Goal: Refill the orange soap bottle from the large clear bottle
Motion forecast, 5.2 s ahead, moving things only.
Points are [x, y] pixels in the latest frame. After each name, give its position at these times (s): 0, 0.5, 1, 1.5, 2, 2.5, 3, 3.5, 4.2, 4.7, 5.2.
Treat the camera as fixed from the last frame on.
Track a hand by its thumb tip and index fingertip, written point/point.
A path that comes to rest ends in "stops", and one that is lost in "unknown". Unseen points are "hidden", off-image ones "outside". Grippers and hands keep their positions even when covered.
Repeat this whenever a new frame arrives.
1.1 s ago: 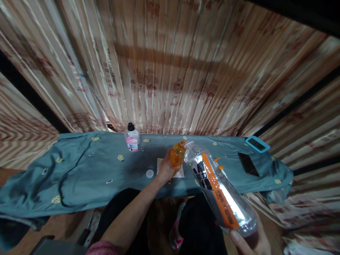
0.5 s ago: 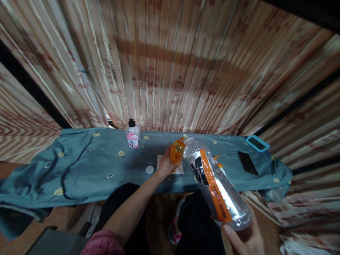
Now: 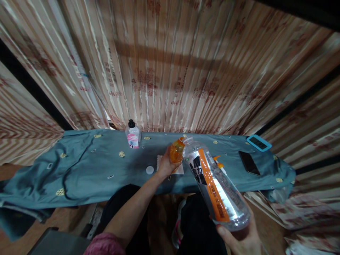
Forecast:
right hand: [219, 217]/[236, 197] [217, 213]/[237, 196] [216, 213]/[238, 196] [216, 213]/[239, 196] [216, 213]/[239, 197] [216, 214]/[241, 197] stops

